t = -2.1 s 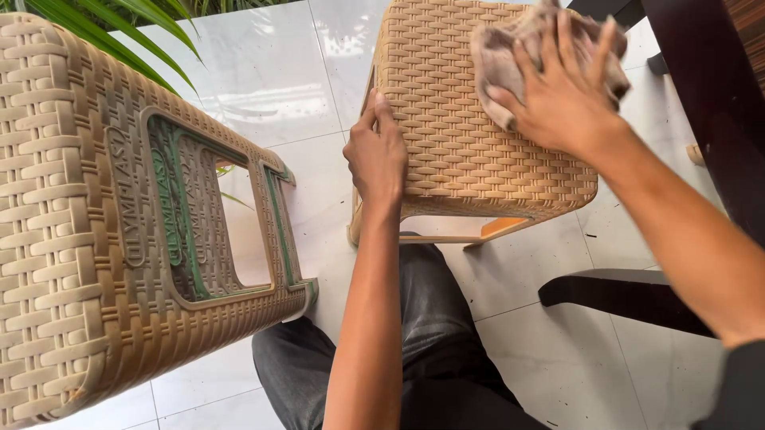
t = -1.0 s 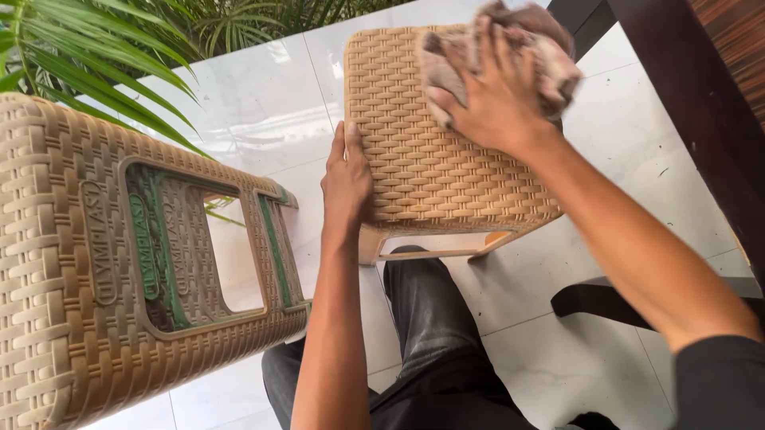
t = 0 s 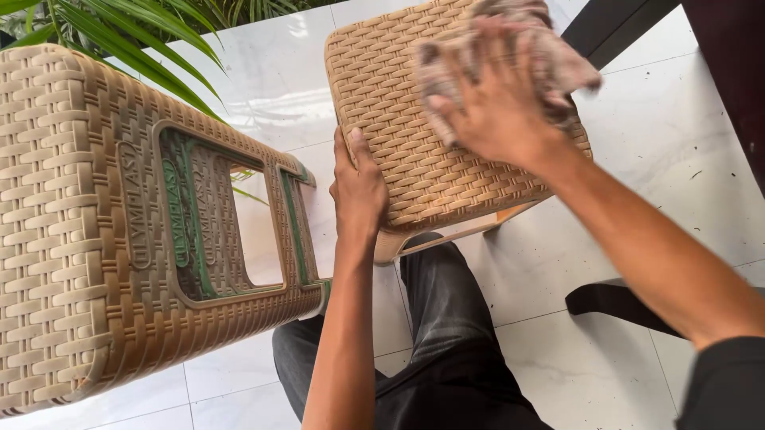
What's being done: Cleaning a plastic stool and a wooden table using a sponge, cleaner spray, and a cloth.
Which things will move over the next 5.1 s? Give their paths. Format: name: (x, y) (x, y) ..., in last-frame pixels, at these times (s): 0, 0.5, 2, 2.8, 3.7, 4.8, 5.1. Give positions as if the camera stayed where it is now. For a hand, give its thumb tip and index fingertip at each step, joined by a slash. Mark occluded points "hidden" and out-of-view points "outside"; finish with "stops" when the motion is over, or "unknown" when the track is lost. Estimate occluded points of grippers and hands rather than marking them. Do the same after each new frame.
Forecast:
pink checked cloth: (504, 72) (500, 86) (475, 123) hidden (577, 118) (511, 127) (501, 131)
left hand: (357, 131)/(341, 124) (356, 135)/(343, 127) (353, 149)/(341, 139) (351, 146)/(339, 139) (346, 152)/(334, 145) (339, 154)/(330, 153) (341, 154)/(333, 154)
right hand: (443, 105)/(451, 46) (440, 104)/(444, 61) (391, 189)/(384, 134) unknown

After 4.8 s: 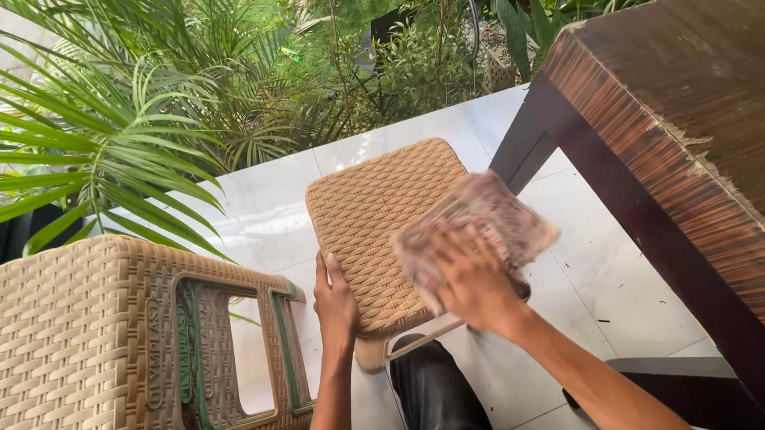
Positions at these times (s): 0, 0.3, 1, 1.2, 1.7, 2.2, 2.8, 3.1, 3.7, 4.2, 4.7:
pink checked cloth: (476, 236) (467, 241) (473, 246) (490, 231) (474, 237) (476, 242) (476, 243) (480, 246) (478, 246) (429, 249) (467, 261)
left hand: (329, 255)/(321, 249) (330, 255)/(324, 250) (333, 252)/(325, 247) (334, 251)/(325, 246) (335, 249)/(327, 242) (335, 247)/(328, 241) (334, 246)/(327, 240) (334, 246)/(326, 240) (335, 245)/(327, 238) (339, 244)/(331, 236) (344, 245)/(335, 238)
right hand: (418, 283)/(404, 248) (415, 287)/(404, 248) (435, 277)/(425, 237) (449, 246)/(444, 211) (427, 259)/(424, 225) (427, 257)/(430, 227) (427, 258)/(433, 229) (434, 264)/(434, 231) (432, 278)/(427, 238) (378, 324)/(369, 274) (419, 268)/(439, 227)

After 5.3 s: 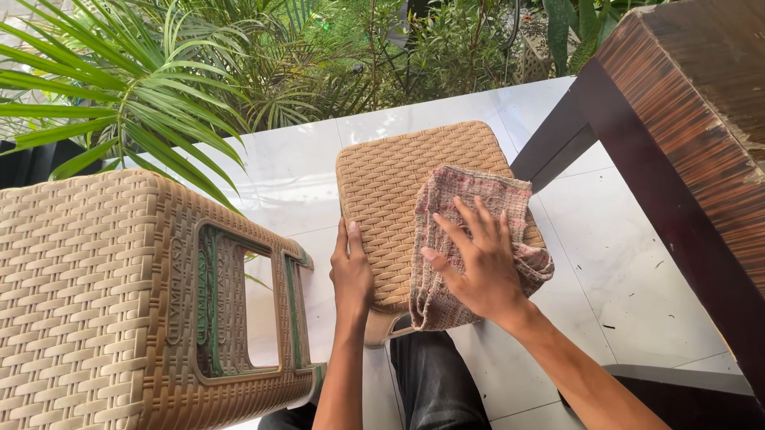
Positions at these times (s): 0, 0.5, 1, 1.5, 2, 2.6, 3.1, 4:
pink checked cloth: (476, 244) (469, 242) (465, 246) (458, 210) (487, 212) (477, 216) (480, 225) (493, 220)
left hand: (353, 224)/(343, 218) (348, 223)/(340, 217) (347, 224)/(338, 219) (347, 223)/(336, 217) (463, 266)/(454, 235) (453, 296)/(445, 286) (485, 303)/(462, 260) (488, 254)/(453, 269)
right hand: (427, 255)/(443, 213) (517, 280)/(537, 250) (532, 237)/(540, 229) (480, 170)/(482, 155) (491, 168)/(492, 165) (489, 161)/(490, 160) (489, 160)/(489, 158) (543, 246)/(546, 235)

